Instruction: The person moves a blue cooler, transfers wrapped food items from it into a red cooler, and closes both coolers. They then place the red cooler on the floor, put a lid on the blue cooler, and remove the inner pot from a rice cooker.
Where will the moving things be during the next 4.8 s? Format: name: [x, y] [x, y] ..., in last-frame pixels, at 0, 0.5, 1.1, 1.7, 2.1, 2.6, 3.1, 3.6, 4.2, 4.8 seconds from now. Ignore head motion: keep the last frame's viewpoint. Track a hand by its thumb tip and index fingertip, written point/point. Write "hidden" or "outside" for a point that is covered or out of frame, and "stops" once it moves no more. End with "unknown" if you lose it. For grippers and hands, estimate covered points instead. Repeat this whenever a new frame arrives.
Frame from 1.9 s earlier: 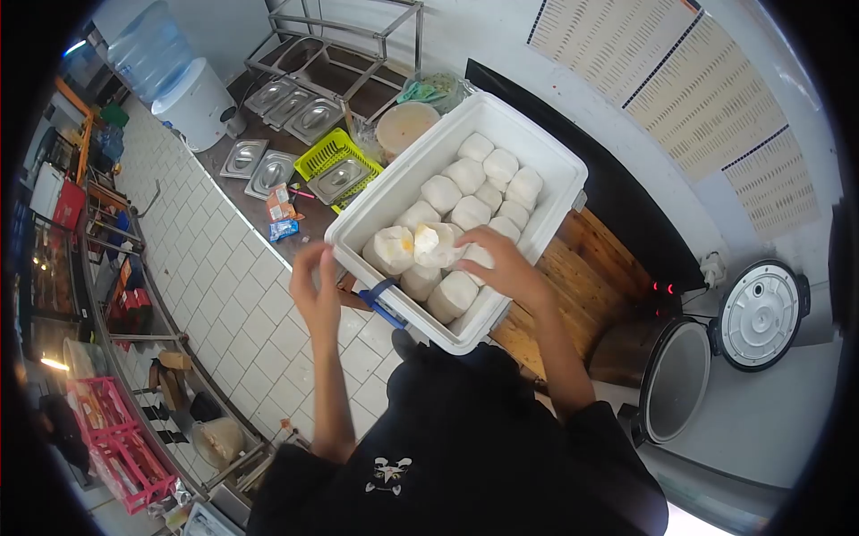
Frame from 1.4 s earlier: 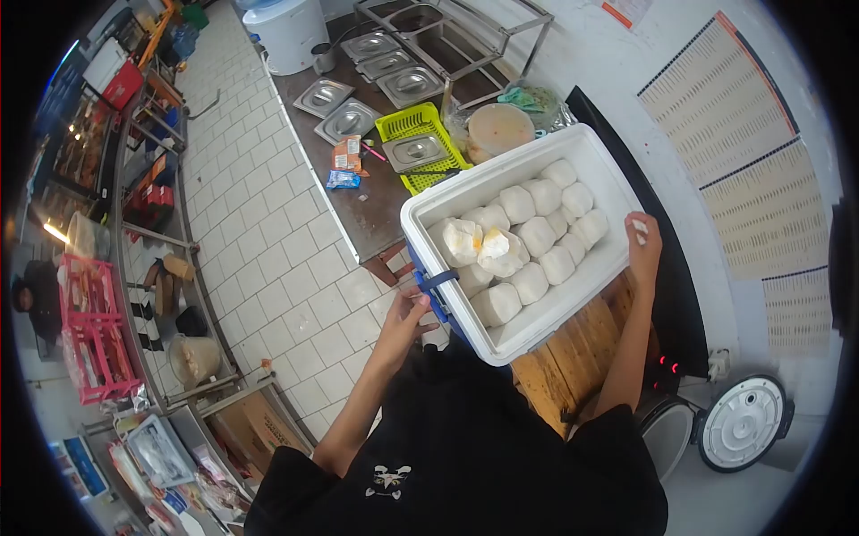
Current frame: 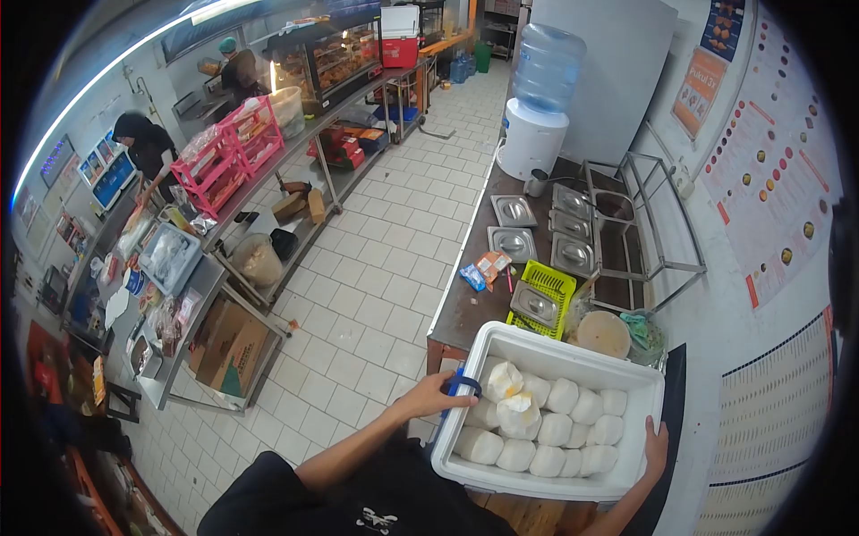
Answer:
left hand: [475, 401]/[462, 384] [464, 400]/[460, 391] [336, 325]/[342, 325] [322, 266]/[315, 276] [333, 236]/[331, 246] [387, 121]/[387, 124] [411, 78]/[411, 79] [404, 51]/[400, 52] [415, 32]/[407, 40] [417, 36]/[408, 37]
right hand: [650, 418]/[662, 423] [651, 426]/[667, 425] [436, 290]/[442, 289] [399, 210]/[402, 213] [430, 178]/[430, 182] [440, 160]/[438, 166] [462, 109]/[462, 111] [425, 26]/[425, 28] [416, 29]/[415, 31] [424, 27]/[423, 29]

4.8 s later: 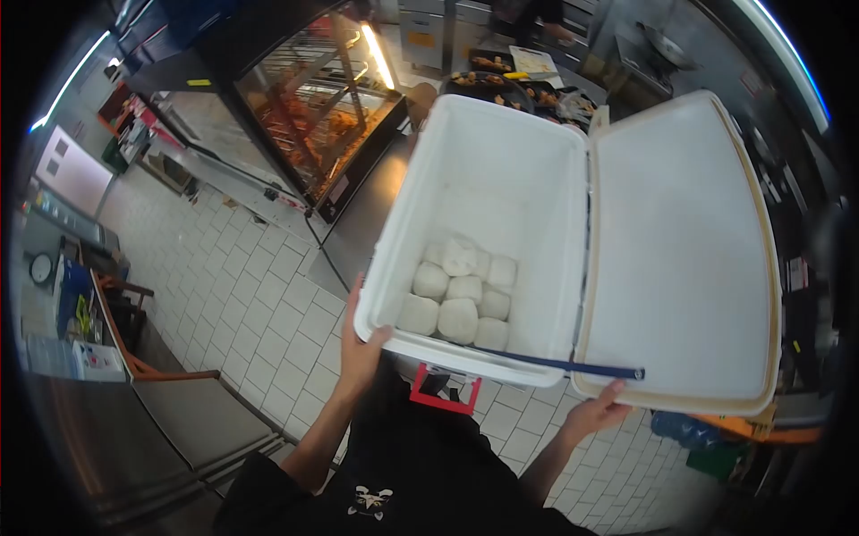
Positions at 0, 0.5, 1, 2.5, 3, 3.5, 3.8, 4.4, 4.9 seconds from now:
red cooler with hinged white lid: [476, 241] [540, 278] [558, 274] hidden hidden hidden hidden hidden hidden
left hand: [388, 333]/[364, 276] [449, 361]/[424, 307] [470, 351]/[457, 296] [128, 314]/[133, 315] [104, 273]/[108, 273] [74, 251]/[78, 250] [66, 258]/[69, 256] [64, 261]/[65, 262] [63, 263]/[65, 263]
right hand: [619, 383]/[625, 377] [658, 423]/[665, 419] [673, 415]/[677, 404] [228, 277]/[232, 280] [118, 233]/[121, 235] [86, 223]/[89, 226] [54, 254]/[56, 256] [53, 318]/[55, 322] [53, 316]/[58, 317]

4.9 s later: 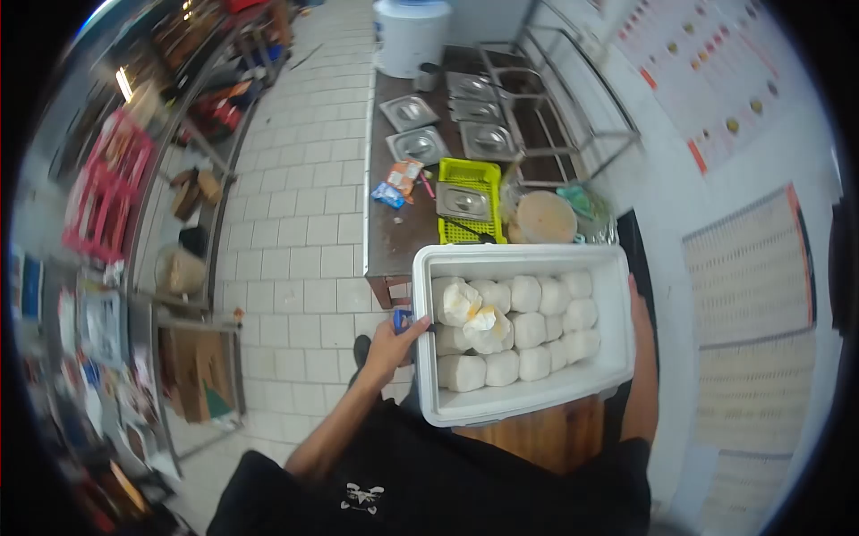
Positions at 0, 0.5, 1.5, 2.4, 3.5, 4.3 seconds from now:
blue cooler with white interior: [523, 332] [415, 348] [228, 139] [274, 14] outside outside
left hand: [424, 322]/[420, 330] [267, 348]/[278, 357] [139, 153]/[146, 159] [228, 9]/[231, 12] outside outside
right hand: [629, 278]/[612, 300] [568, 287]/[553, 310] [289, 53]/[302, 73] outside outside outside

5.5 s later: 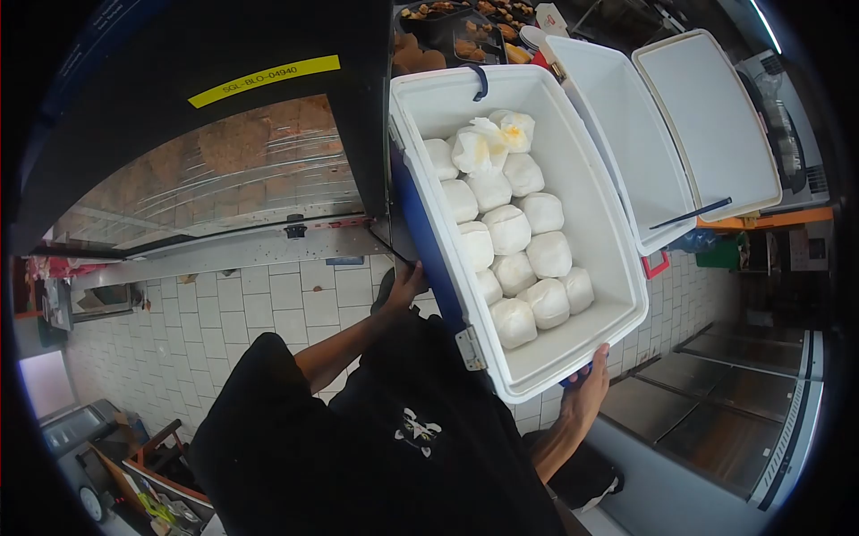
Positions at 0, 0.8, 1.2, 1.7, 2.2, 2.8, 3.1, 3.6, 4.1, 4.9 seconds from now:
blue cooler with white interior: [513, 230] [498, 177] [492, 155] [481, 125] [490, 112] [497, 115] [497, 113] [507, 127] [489, 116] [489, 116]
black power cord: [392, 249] [392, 249] [392, 249] [392, 249] [392, 249] [463, 232] [451, 243] [446, 228] [469, 242] [457, 242]

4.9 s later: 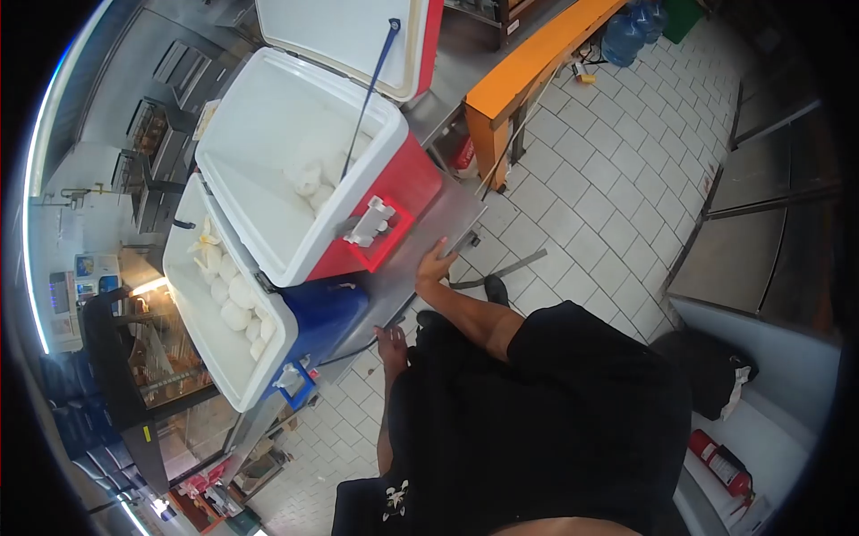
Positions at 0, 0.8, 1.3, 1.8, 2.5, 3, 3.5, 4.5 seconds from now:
yellow-stained wrapped food ball: [211, 234] [211, 234] [211, 234] [211, 234] [211, 234] [210, 231] [210, 234] [249, 316]
yellow-stained wrapped food ball: [207, 257] [207, 257] [207, 257] [207, 257] [207, 257] [206, 253] [212, 302] [240, 336]
black power cord: [360, 350] [358, 337] [369, 309] [369, 309] hidden hidden hidden hidden
left hand: [374, 328]/[382, 322] [375, 318]/[385, 311] [386, 313]/[398, 306] [412, 347]/[416, 344] [199, 363]/[195, 351] [220, 257]/[190, 257] [220, 320]/[196, 297] [193, 367]/[176, 338]
right hand: [444, 237]/[451, 248] [478, 222]/[468, 234] [444, 239]/[450, 238] [447, 237]/[457, 250] [276, 163]/[271, 154] [217, 244]/[190, 217] [212, 249]/[193, 232] [204, 269]/[196, 268]

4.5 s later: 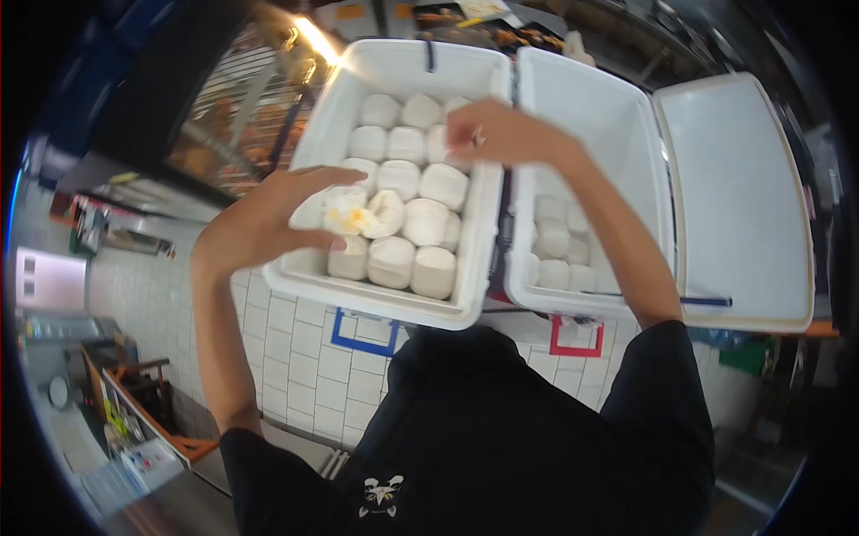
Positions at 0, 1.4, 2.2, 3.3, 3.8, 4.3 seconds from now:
white wrapped food ball: hidden [560, 208] hidden [437, 96] [443, 108] [443, 108]
white wrapped food ball: [552, 240] hidden [596, 251] [363, 109] [369, 111] [375, 113]
white wrapped food ball: hidden hidden [563, 238] [401, 112] stops
white wrapped food ball: hidden hidden hidden [447, 111] [427, 149] [430, 147]
left hand: [340, 241]/[359, 179] [552, 277]/[548, 254] [588, 265]/[597, 237] [380, 115]/[375, 89] [385, 105]/[392, 88] [571, 220]/[565, 215]
right hand: [462, 164]/[445, 141] [565, 224]/[565, 205] [557, 227]/[549, 219] [434, 100]/[436, 83] [434, 154]/[407, 131] [578, 204]/[573, 205]

